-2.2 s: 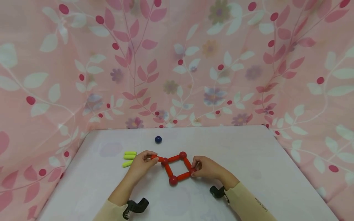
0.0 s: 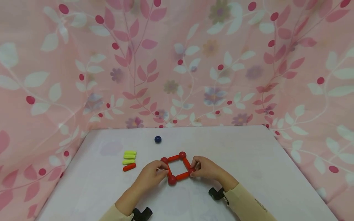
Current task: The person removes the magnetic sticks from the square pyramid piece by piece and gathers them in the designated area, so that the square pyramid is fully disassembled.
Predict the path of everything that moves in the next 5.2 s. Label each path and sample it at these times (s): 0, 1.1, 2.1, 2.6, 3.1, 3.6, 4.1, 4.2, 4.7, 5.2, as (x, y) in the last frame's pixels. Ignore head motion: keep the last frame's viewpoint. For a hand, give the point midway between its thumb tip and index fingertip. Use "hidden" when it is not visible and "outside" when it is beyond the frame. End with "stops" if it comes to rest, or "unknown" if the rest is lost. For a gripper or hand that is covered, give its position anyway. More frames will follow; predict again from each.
red magnetic stick: (187, 164) (187, 164) (185, 166) (184, 165) (185, 165) (177, 163) (177, 164) (177, 163) (179, 165) (182, 166)
red magnetic stick: (173, 158) (173, 158) (169, 167) (170, 165) hidden hidden hidden hidden hidden (168, 175)
red magnetic stick: (169, 171) hidden hidden hidden (170, 186) (172, 187) stops
red magnetic stick: (183, 176) (183, 176) (186, 184) (189, 185) (189, 185) (188, 182) (187, 183) (187, 183) (188, 185) (190, 187)
red magnetic ball: (192, 171) (192, 172) (194, 170) (193, 167) (193, 166) (194, 164) (193, 164) (193, 163) (188, 147) (180, 135)
red magnetic ball: (183, 156) (183, 156) (177, 161) (174, 162) (176, 163) (170, 163) (168, 163) (168, 163) (169, 163) (172, 164)
red magnetic ball: (164, 161) (164, 161) (161, 174) (161, 177) (161, 181) (161, 184) (160, 185) (160, 186) (161, 185) (163, 183)
red magnetic ball: (172, 180) (172, 180) (172, 180) (172, 180) (172, 180) (181, 191) (179, 191) (179, 191) (179, 193) (178, 195)
left hand: (167, 172) (183, 179) (186, 188) (185, 179) (182, 166) (177, 165) (174, 163) (172, 163) (170, 164) (174, 164)
right hand: (190, 173) (190, 175) (192, 173) (190, 170) (189, 170) (190, 168) (190, 166) (189, 165) (184, 149) (178, 136)

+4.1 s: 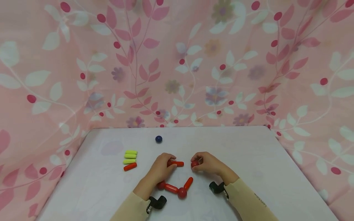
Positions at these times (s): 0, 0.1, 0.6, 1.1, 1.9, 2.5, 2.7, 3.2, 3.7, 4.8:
red magnetic stick: (178, 164) (178, 164) (180, 165) (183, 166) (184, 167) (183, 166) (184, 166) (186, 165) (199, 147) (201, 143)
red magnetic stick: (188, 183) (188, 183) (189, 185) (191, 188) (192, 189) (192, 189) (192, 189) (191, 188) (191, 189) (191, 192)
red magnetic ball: (195, 164) (195, 163) (189, 147) (182, 135) (179, 135) stops
red magnetic ball: (169, 163) (169, 163) (170, 163) (173, 164) (174, 164) (175, 164) (175, 164) (174, 163) (175, 163) (177, 164)
right hand: (191, 166) (191, 165) (185, 149) (180, 136) (180, 135) (182, 169) (183, 170) (185, 169) (197, 151) (199, 146)

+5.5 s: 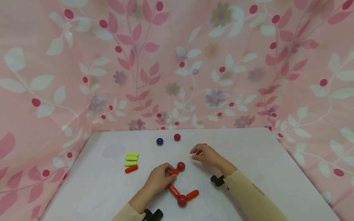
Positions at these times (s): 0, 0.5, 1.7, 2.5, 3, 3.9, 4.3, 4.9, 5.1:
red magnetic stick: (175, 173) (179, 169) (179, 166) (180, 166) (180, 166) (180, 167) (180, 167) (183, 168) (184, 165)
red magnetic stick: (174, 191) (173, 185) (170, 180) (171, 181) (171, 181) (171, 181) (171, 179) (173, 178) (174, 176)
red magnetic stick: (192, 195) (188, 197) (182, 194) stops
red magnetic ball: (181, 166) (187, 165) (193, 161) (191, 142) (188, 136) stops
red magnetic ball: (182, 200) (176, 196) (171, 191) (171, 190) (171, 191) (171, 191) (171, 191) (172, 189) (172, 186)
left hand: (174, 175) (179, 171) (179, 168) (180, 168) (180, 168) (180, 168) (175, 166) stops
right hand: (190, 157) (185, 164) (189, 165) (188, 145) (186, 136) (184, 135) (184, 149) (182, 168) (183, 170)

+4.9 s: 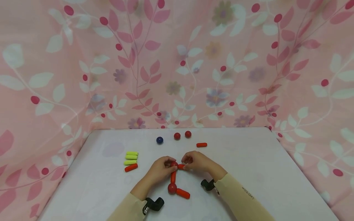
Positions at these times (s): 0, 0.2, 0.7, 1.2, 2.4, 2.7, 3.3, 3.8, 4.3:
red magnetic stick: (183, 167) (184, 165) (191, 162) (203, 150) stops
red magnetic stick: (173, 177) (174, 175) (172, 174) (173, 174) (174, 174) (175, 170) (179, 170) stops
red magnetic stick: (183, 193) (182, 192) (180, 191) (180, 191) (179, 191) (179, 191) (174, 191) (169, 187) (169, 185)
red magnetic ball: (174, 166) (176, 163) (175, 164) (175, 163) (178, 164) (178, 164) (185, 165) (189, 165) (190, 165)
left hand: (175, 166) (177, 164) (176, 163) (176, 163) (176, 163) (175, 170) (180, 172) stops
right hand: (182, 167) (182, 169) (188, 165) (200, 153) (200, 153) (192, 159) (184, 166) stops

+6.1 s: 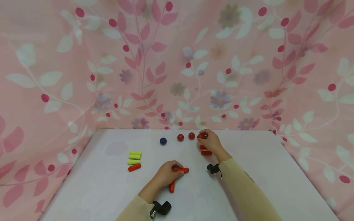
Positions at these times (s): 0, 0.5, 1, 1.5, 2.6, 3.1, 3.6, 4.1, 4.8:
red magnetic stick: (183, 170) (183, 170) (183, 171) (186, 171) (199, 166) (210, 157) stops
red magnetic stick: (172, 186) (172, 186) (172, 185) (173, 184) (175, 181) (174, 182) (175, 182) (175, 183) (178, 177)
red magnetic ball: hidden hidden (174, 171) (175, 172) (179, 169) (178, 169) (178, 170) (179, 170) (186, 174)
left hand: (183, 172) (183, 172) (180, 170) (178, 171) (181, 170) (181, 170) (181, 170) (180, 169) (179, 180)
right hand: (197, 137) (199, 136) (203, 136) (189, 164) (197, 169) (207, 162) (207, 162) (202, 161) (187, 172)

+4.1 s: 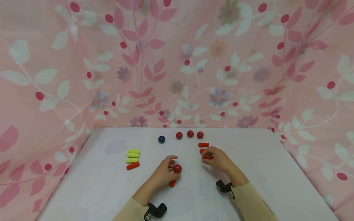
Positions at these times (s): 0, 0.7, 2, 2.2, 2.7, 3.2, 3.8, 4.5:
red magnetic stick: (173, 181) (176, 176) (179, 176) (179, 176) (179, 175) (179, 176) (182, 171) (192, 157)
red magnetic ball: (178, 168) (185, 173) (206, 151) (210, 142) (209, 137) stops
left hand: (178, 168) (177, 179) (181, 178) (181, 178) (182, 178) (182, 178) (185, 173) (194, 157)
right hand: (201, 160) (186, 170) (203, 153) (206, 142) (207, 137) (208, 137) (216, 140) (219, 147)

